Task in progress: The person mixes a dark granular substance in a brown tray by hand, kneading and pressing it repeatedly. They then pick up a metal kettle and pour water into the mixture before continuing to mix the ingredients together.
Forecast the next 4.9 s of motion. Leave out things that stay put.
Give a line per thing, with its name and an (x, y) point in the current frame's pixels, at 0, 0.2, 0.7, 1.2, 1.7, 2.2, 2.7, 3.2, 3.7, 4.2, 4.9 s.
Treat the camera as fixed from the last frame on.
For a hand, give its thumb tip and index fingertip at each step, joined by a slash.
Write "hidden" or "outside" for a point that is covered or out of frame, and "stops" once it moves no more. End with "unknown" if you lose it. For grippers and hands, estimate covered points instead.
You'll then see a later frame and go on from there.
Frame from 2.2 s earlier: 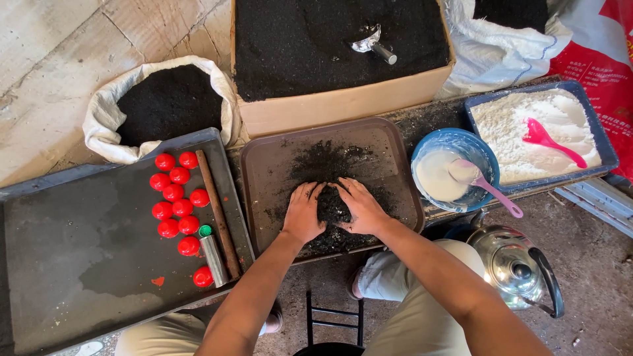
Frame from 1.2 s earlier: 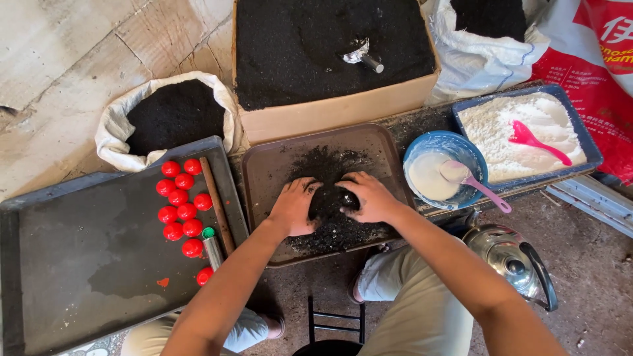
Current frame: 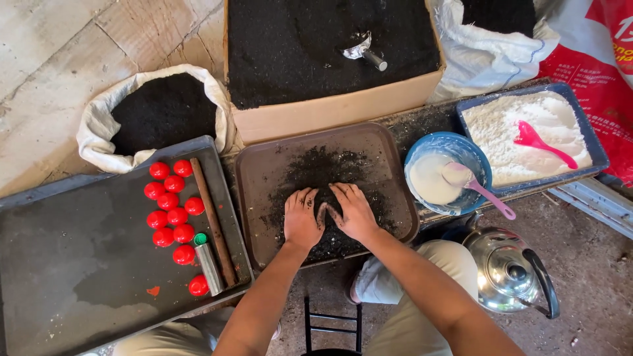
left hand: (324, 205)/(316, 190) (326, 204)/(317, 197) (324, 199)/(315, 199) (311, 166)/(293, 158) (297, 183)/(270, 178) (318, 232)/(282, 199) (315, 261)/(292, 203) (309, 259)/(299, 202) (337, 252)/(300, 199) (332, 258)/(300, 203) (304, 230)/(304, 193)
right hand: (326, 205)/(330, 186) (331, 206)/(334, 196) (336, 203)/(339, 192) (314, 160)/(321, 148) (335, 165)/(347, 149) (355, 217)/(370, 178) (354, 253)/(354, 190) (350, 248)/(341, 186) (343, 247)/(340, 193) (343, 262)/(342, 202) (339, 227)/(337, 191)

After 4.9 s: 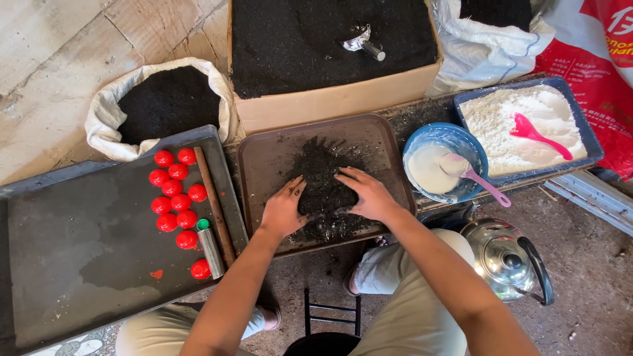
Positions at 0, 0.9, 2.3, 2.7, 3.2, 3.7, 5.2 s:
left hand: (305, 218)/(305, 182) (330, 206)/(321, 172) (322, 209)/(315, 176) (320, 181)/(304, 164) (322, 184)/(316, 173) (323, 179)/(316, 184) (323, 183)/(312, 173)
right hand: (339, 215)/(338, 179) (328, 206)/(321, 165) (333, 207)/(330, 176) (325, 186)/(332, 163) (326, 183)/(329, 160) (330, 185)/(335, 183) (326, 182)/(332, 172)

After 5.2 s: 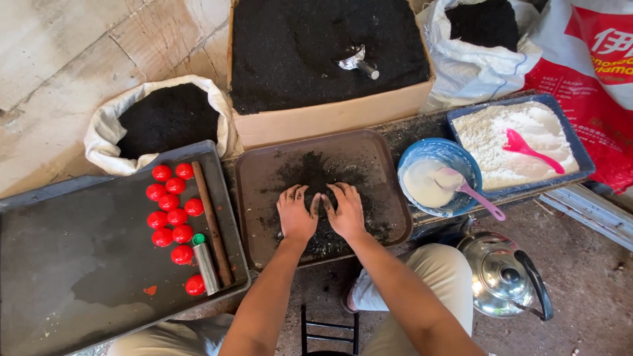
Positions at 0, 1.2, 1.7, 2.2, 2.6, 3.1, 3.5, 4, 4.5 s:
metal kettle with black handle: (500, 274) (500, 274) (500, 274) (500, 274) (493, 269) (483, 268) (501, 296) (584, 325) (449, 254)
left hand: (319, 197)/(307, 188) (328, 199)/(320, 188) (324, 206)/(316, 203) (396, 217)/(392, 209) (490, 247)/(482, 240) (490, 250)/(480, 239) (484, 241)/(476, 232) (410, 204)/(402, 193) (332, 210)/(330, 189)
right hand: (321, 196)/(327, 186) (336, 195)/(331, 192) (342, 202)/(345, 193) (477, 231)/(479, 224) (519, 269)/(535, 261) (510, 270)/(513, 267) (539, 288)/(546, 289) outside (484, 238)/(492, 225)

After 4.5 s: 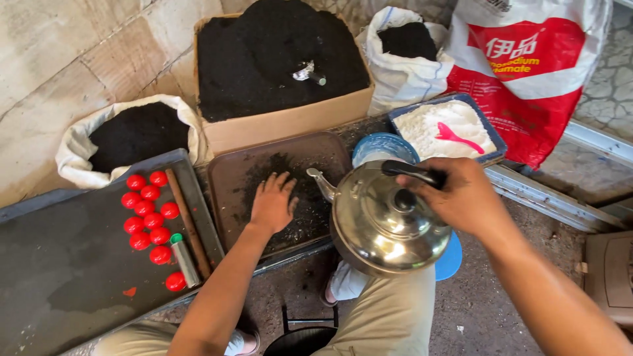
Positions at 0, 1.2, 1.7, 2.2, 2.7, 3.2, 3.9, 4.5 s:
metal kettle with black handle: (391, 218) (368, 200) (364, 198) (371, 202) stops
left hand: (296, 199)/(294, 183) (304, 218)/(293, 205) (299, 225)/(286, 206) (308, 203)/(288, 195) (319, 209)/(305, 198) (308, 223)/(298, 201) (288, 215)/(271, 202) (289, 215)/(272, 201)
right hand: (402, 186)/(408, 178) (364, 166)/(371, 162) (355, 164)/(364, 161) (362, 167)/(370, 166) (363, 166)/(373, 166) (356, 167)/(366, 167) (349, 165)/(354, 158) (342, 161)/(347, 154)

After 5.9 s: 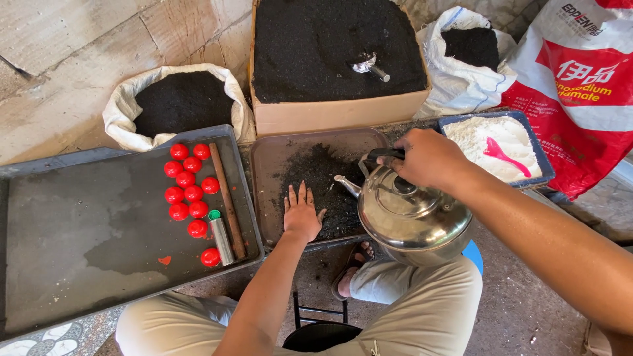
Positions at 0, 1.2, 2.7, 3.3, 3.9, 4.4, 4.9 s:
metal kettle with black handle: (413, 209) (430, 208) (418, 207) (519, 206) (595, 268) (517, 280) (486, 266)
right hand: (394, 162)/(400, 147) (412, 156)/(417, 141) (422, 175)/(425, 166) (595, 149)/(598, 152) outside (548, 260)/(550, 266) (511, 249)/(509, 257)

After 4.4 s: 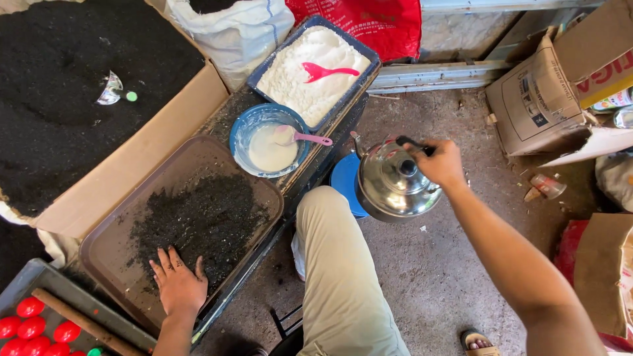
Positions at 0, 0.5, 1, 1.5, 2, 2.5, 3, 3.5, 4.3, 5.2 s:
metal kettle with black handle: (400, 179) (379, 180) (372, 177) (369, 176) (371, 177) (370, 176) stops
left hand: (200, 257)/(168, 248) (197, 258)/(166, 249) (197, 259)/(166, 249) (197, 259)/(167, 249) (201, 258)/(172, 249) (205, 255)/(175, 247) (192, 242)/(165, 228) (194, 247)/(168, 238) (176, 254)/(151, 240) (201, 252)/(180, 225)
right hand: (405, 149)/(413, 149) (383, 154)/(388, 160) (379, 154)/(385, 165) (375, 152)/(378, 159) (378, 153)/(388, 152) (380, 133)/(390, 127) (200, 216)/(188, 200) (203, 256)/(189, 207) (197, 228)/(186, 198) (209, 236)/(178, 218)

